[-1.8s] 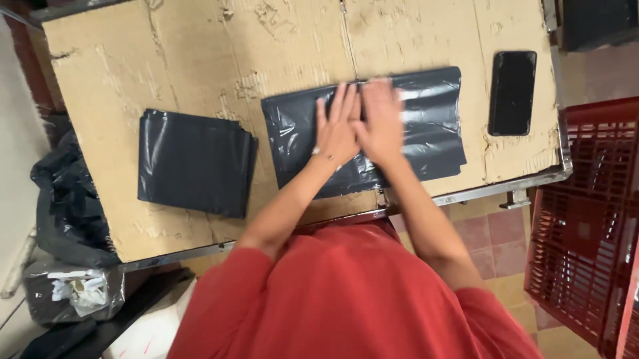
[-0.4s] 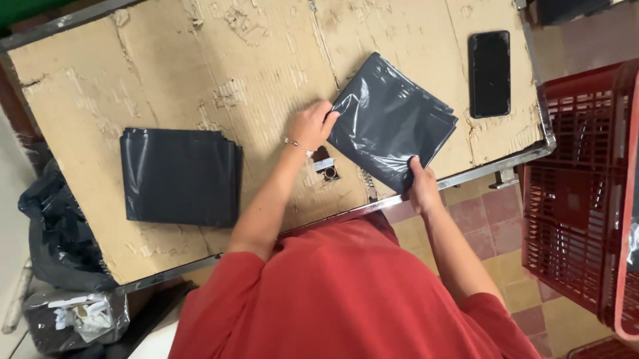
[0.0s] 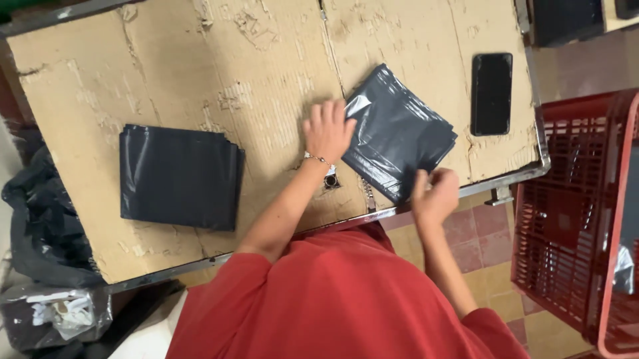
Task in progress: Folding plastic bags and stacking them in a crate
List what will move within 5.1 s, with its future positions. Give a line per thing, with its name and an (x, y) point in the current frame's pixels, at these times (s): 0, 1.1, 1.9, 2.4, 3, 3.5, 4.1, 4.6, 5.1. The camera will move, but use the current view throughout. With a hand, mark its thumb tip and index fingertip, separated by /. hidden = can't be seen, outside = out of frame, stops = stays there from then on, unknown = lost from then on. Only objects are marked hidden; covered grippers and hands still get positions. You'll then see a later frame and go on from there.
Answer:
black plastic bag: (397, 133) (347, 159) (347, 159) hidden hidden hidden hidden hidden hidden
black plastic bag: (181, 177) (188, 162) (352, 131) (389, 129) (383, 150) outside (558, 273) (578, 279) hidden
left hand: (354, 120)/(345, 105) (131, 165)/(121, 162) (273, 130)/(264, 115) (355, 100)/(343, 87) (371, 117)/(360, 108) (562, 178)/(553, 160) (509, 139)/(500, 135) (451, 139)/(449, 137) (316, 165)/(318, 165)
right hand: (416, 172)/(428, 173) (249, 198)/(254, 168) (392, 149)/(404, 134) (421, 155)/(430, 147) (398, 167)/(421, 124) outside (563, 291)/(560, 292) (569, 284)/(570, 291) outside

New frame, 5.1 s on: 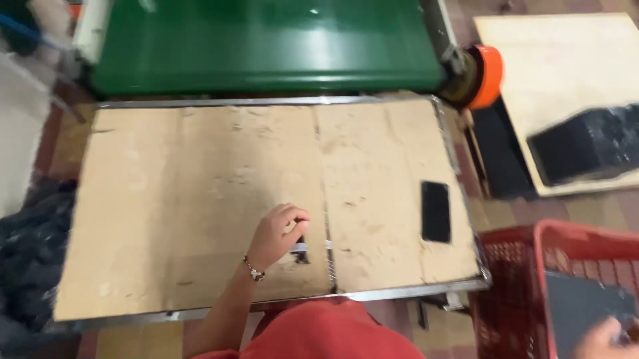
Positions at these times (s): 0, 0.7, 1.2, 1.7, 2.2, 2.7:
left hand: (306, 222)/(307, 223) (184, 256)/(187, 253) (201, 212)/(203, 210) (202, 211)/(200, 214) stops
right hand: (613, 326)/(620, 320) (305, 202)/(317, 185) (309, 202)/(321, 184) stops

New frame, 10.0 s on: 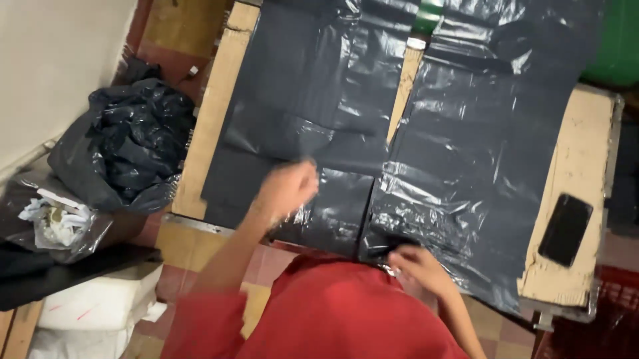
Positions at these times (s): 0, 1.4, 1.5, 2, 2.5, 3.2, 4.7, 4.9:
black plastic bag: (305, 115) (297, 140) (297, 141) (307, 146) (273, 240) (316, 121) (308, 165) (308, 166)
black plastic bag: (479, 150) (491, 123) stops
left hand: (315, 185)/(310, 182) (299, 232)/(293, 207) (300, 237)/(294, 209) (216, 203)/(217, 198) (102, 220)/(108, 220) (246, 106)/(235, 105) (234, 189)/(229, 157) (230, 189)/(239, 173)
right hand: (391, 256)/(395, 270) (363, 151)/(369, 156) (345, 191)/(350, 182) (375, 169)/(379, 156) (448, 278)/(452, 268) (382, 80)/(392, 78) (383, 200)/(374, 183) (380, 204)/(376, 184)

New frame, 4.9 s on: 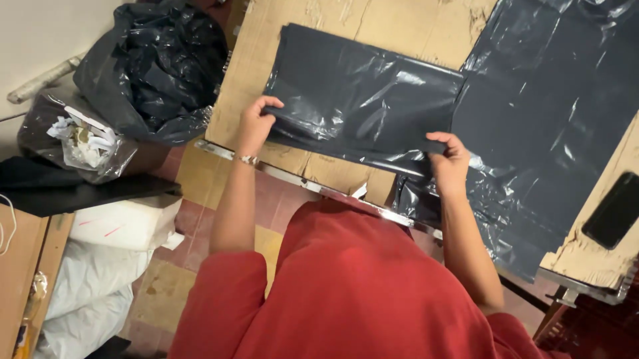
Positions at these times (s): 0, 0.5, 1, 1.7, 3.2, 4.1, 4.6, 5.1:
black plastic bag: (361, 103) (360, 109) (352, 135) (388, 138) (354, 108) stops
black plastic bag: (549, 115) (549, 115) (549, 115) (549, 115) (540, 159) outside outside (558, 104)
left hand: (271, 121)/(282, 103) (287, 146)/(283, 129) (338, 210)/(327, 204) (342, 111)/(328, 106) (400, 168)/(423, 161) (496, 200)/(503, 206) outside/(620, 155) (479, 36)/(467, 22)
right hand: (430, 156)/(429, 134) (425, 180)/(416, 172) (345, 199)/(332, 185) (422, 196)/(414, 185) (537, 211)/(557, 224) outside outside (597, 92)/(632, 88)

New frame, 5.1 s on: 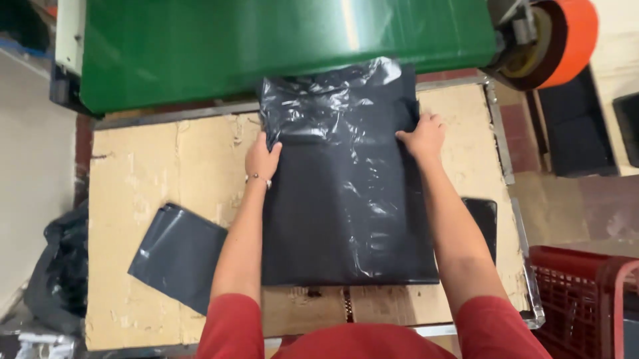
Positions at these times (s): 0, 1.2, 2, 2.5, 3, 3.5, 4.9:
black plastic bag: (346, 177) (344, 188) (349, 179) (350, 234) (343, 247) (346, 248) (410, 259)
left hand: (280, 143)/(267, 137) (353, 192)/(353, 181) (353, 189)/(353, 181) (254, 182)/(290, 180) (272, 268)/(279, 244) (269, 268)/(270, 272) (367, 229)/(360, 240)
right hand: (397, 136)/(422, 120) (393, 146)/(401, 133) (401, 121)/(411, 116) (434, 231)/(436, 230) (430, 266)/(422, 241) (440, 272)/(430, 271) (429, 310)/(420, 312)

